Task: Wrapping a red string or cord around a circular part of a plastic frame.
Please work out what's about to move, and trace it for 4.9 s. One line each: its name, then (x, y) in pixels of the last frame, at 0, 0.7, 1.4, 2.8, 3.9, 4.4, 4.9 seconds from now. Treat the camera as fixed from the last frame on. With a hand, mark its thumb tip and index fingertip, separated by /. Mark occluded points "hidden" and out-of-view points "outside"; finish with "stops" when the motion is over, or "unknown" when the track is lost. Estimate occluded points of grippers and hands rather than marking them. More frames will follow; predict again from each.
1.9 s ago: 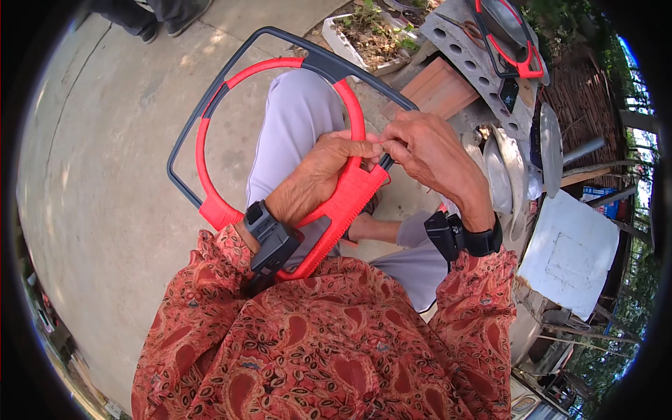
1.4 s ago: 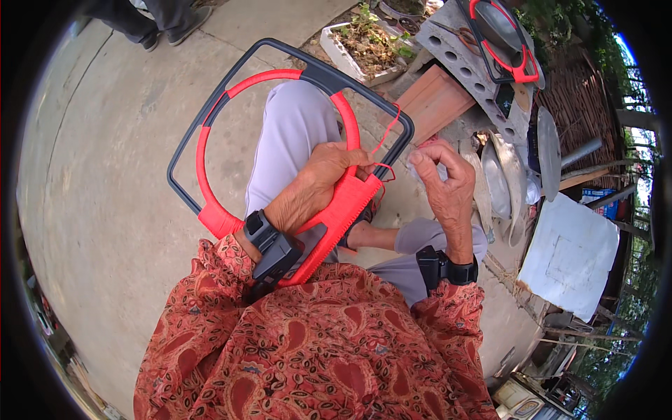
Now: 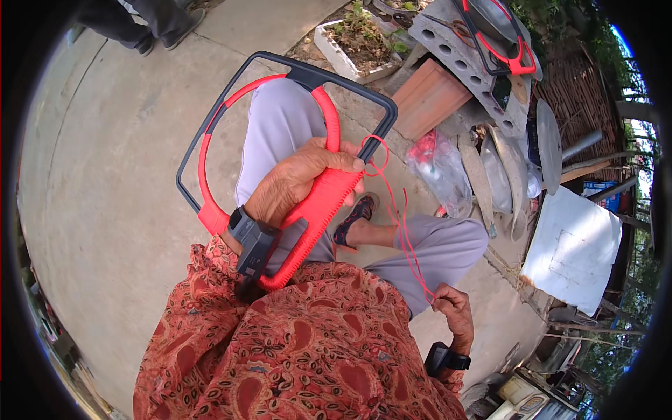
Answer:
black plastic frame with red-wrapped ring: (327, 199) (326, 194) (324, 197) (342, 209) (338, 206) (336, 207) (333, 199)
red string: (404, 229) (429, 231) (441, 256) (368, 131) (374, 136) (428, 210) (403, 178)
left hand: (360, 164)/(359, 154) (361, 148)/(365, 160) (359, 162)/(352, 169) (353, 154)/(351, 151) (362, 159)/(361, 139) (344, 146)/(348, 127) (356, 164)/(360, 162)
right hand: (435, 302)/(434, 302) (517, 311)/(516, 310) (538, 351)/(533, 351) (361, 169)/(357, 169) (374, 166)/(373, 157) (481, 279)/(472, 270) (431, 137)/(417, 125)

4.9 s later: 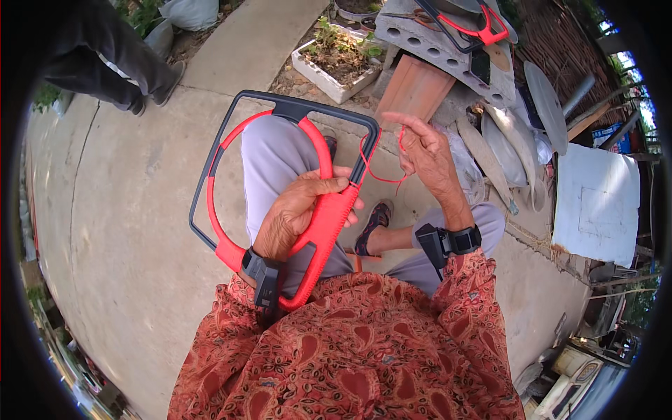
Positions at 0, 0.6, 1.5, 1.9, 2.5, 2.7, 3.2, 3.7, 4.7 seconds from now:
red string: (391, 180) (394, 228) (448, 201) (449, 212) (364, 169) (354, 157) (367, 159) (369, 161) (419, 247)
left hand: (343, 178)/(348, 174) (344, 171)/(350, 172) (344, 167)/(346, 179) (351, 183)/(352, 188) (346, 165)/(357, 167) (349, 166)/(357, 167) (355, 173)/(354, 176) (353, 176)/(352, 180) (344, 159)/(353, 171)
right hand: (406, 133)/(392, 124) (425, 267)/(419, 261) (555, 221)/(548, 217) (559, 231)/(551, 237) (370, 168)/(379, 167) (357, 160)/(369, 158) (393, 154)/(385, 151) (359, 172)/(352, 172) (500, 303)/(492, 317)

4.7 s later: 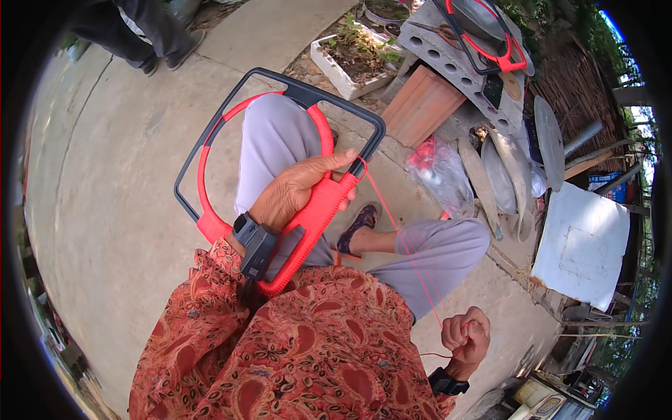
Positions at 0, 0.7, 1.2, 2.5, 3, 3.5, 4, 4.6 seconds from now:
black plastic frame with red-wrapped ring: (323, 204) (324, 209) (323, 204) (332, 209) (338, 204) stops
red string: (407, 252) (453, 245) (462, 199) (440, 18) (392, 118) (358, 140) (357, 140) (374, 175)
left hand: (351, 152)/(357, 166) (359, 177)/(355, 182) (353, 165)/(351, 172) (367, 180)/(362, 132) (349, 152)/(350, 152) (342, 165)/(353, 153) (343, 163)/(347, 156) (356, 164)/(352, 160)
right hand: (480, 319)/(469, 331) (585, 320)/(572, 323) (571, 227)/(564, 232) (523, 2)/(480, 6) (443, 134)/(445, 127) (358, 170)/(348, 159) (353, 164)/(343, 156) (397, 191)/(398, 184)

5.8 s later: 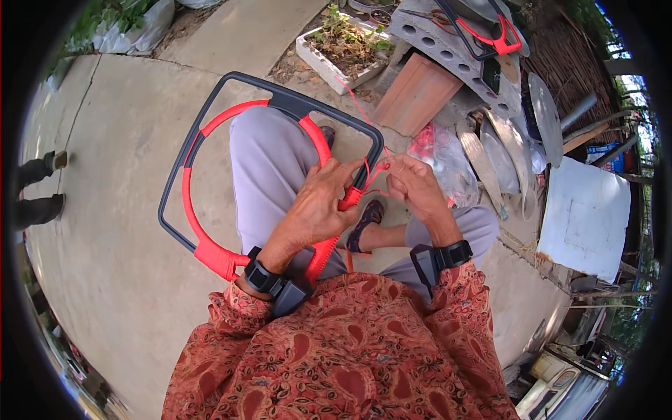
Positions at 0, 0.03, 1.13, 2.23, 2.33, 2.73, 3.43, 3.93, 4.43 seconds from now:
red string: (378, 168) (382, 184) (403, 247) (360, 174) (365, 173) (356, 171) (419, 221) (420, 244) (422, 242)
left hand: (352, 211)/(363, 164) (352, 210)/(363, 162) (345, 206)/(361, 177) (349, 174)/(350, 170) (348, 171)/(348, 169) (341, 175)/(346, 166) (356, 208)/(352, 187) (353, 200)/(348, 183) (353, 202)/(353, 187)
right hand: (391, 161)/(383, 168) (391, 178)/(382, 186) (469, 287)/(459, 293) (378, 182)/(374, 180) (388, 188)/(381, 186) (348, 180)/(340, 167) (478, 255)/(472, 250) (510, 281)/(500, 278) (518, 281)/(509, 277)

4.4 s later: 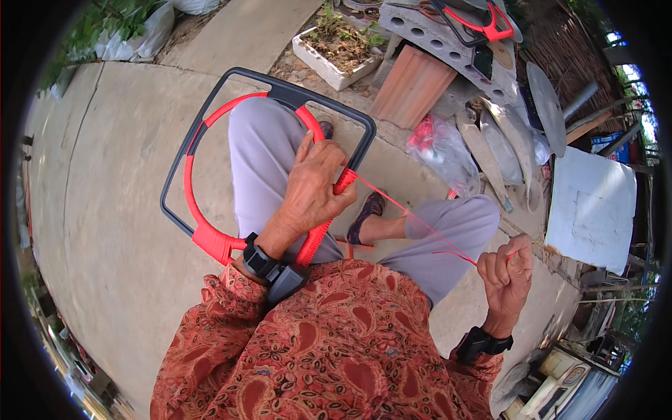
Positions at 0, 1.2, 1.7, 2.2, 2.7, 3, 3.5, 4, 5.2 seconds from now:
red string: (418, 219) (363, 144) (358, 146) (374, 187) (407, 226) (385, 231) (404, 205) (348, 146) (376, 193)
left hand: (348, 184)/(348, 168) (343, 167)/(344, 159) (348, 168)/(341, 163) (351, 159)/(349, 158) (347, 200)/(361, 156) (346, 200)/(354, 174) (352, 185)/(354, 145) (346, 168)/(347, 155) (355, 200)/(346, 179)
right hand: (522, 256)/(512, 254) (355, 163)/(347, 156) (375, 170)/(372, 159) (395, 232)/(396, 227) (476, 251)/(460, 259) (429, 256)/(421, 267) (432, 176)/(430, 184) (360, 166)/(371, 172) (396, 213)/(397, 212)

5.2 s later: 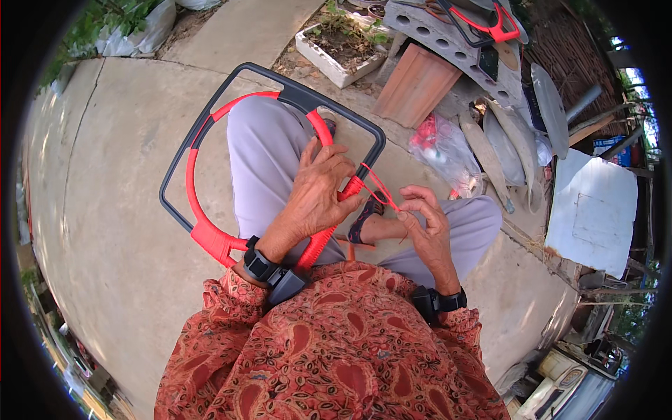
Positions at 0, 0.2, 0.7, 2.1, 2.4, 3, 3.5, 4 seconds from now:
red string: (382, 192) (407, 205) (402, 220) (363, 159) (357, 163) (406, 198) (387, 216) (408, 224)
left hand: (361, 198)/(352, 177) (361, 196)/(352, 180) (353, 198)/(351, 178) (348, 169)/(350, 161) (351, 172)/(344, 169) (362, 208)/(355, 180) (355, 199)/(362, 166) (355, 200)/(351, 177)
right hand: (402, 213)/(403, 212) (443, 239)/(436, 236) (460, 244)/(451, 242) (365, 162)/(353, 160) (371, 177)/(369, 168) (454, 218)/(448, 214) (423, 237)/(421, 242) (468, 244)/(458, 250)

